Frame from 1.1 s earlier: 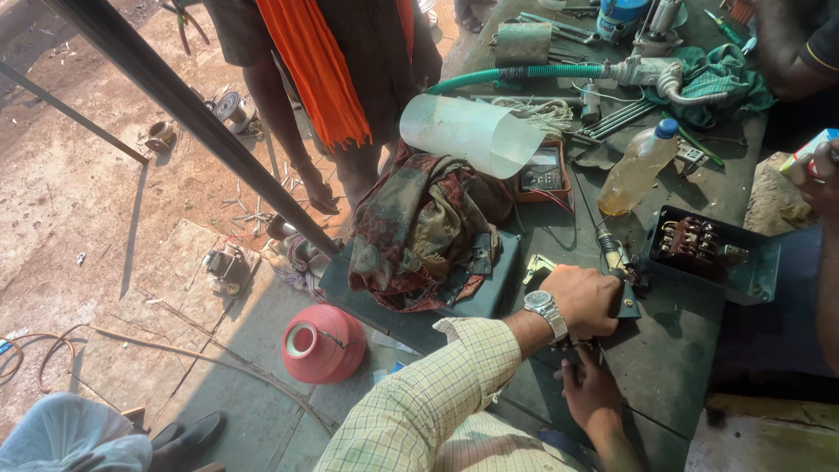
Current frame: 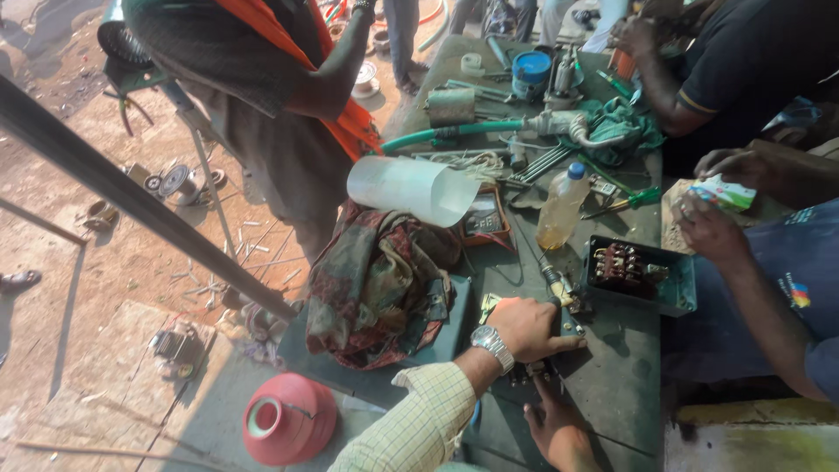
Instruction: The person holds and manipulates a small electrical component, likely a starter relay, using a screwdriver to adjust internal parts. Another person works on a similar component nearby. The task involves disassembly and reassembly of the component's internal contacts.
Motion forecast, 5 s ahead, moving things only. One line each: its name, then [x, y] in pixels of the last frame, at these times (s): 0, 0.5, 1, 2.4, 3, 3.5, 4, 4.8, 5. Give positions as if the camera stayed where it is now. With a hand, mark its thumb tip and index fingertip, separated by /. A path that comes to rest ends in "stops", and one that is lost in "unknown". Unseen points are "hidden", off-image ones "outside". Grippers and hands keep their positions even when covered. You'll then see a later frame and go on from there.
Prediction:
black starter relay assembly: [544, 351] [531, 357] [527, 358] [523, 353] [526, 355] [527, 353] [526, 352] [529, 338] [525, 336]
left hand: [584, 348]/[541, 332] [580, 346]/[538, 332] [576, 344]/[537, 329] [569, 338]/[529, 325] [570, 336]/[529, 324] [570, 339]/[527, 324] [566, 333]/[525, 317] [561, 317]/[519, 300] [562, 317]/[522, 297]
right hand: [529, 414]/[540, 374] [522, 413]/[535, 372] [514, 412]/[529, 369] [514, 411]/[526, 372] [512, 410]/[524, 368] [519, 409]/[524, 372] [517, 398]/[521, 371] [540, 379]/[541, 382] [524, 369]/[525, 360]

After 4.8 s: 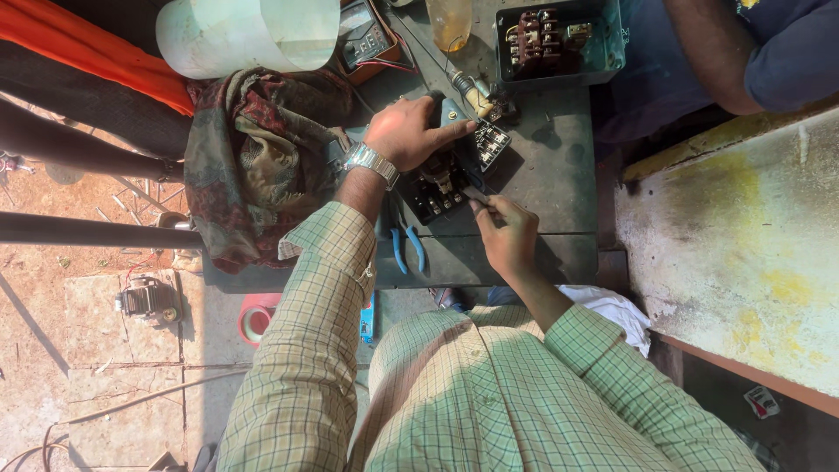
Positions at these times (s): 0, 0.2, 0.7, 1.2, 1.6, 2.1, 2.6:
right hand: [474, 205]/[477, 207] [455, 203]/[455, 192] [450, 216]/[454, 194] [454, 224]/[457, 195] [455, 226]/[457, 198] [460, 225]/[464, 201] [462, 218]/[464, 193]

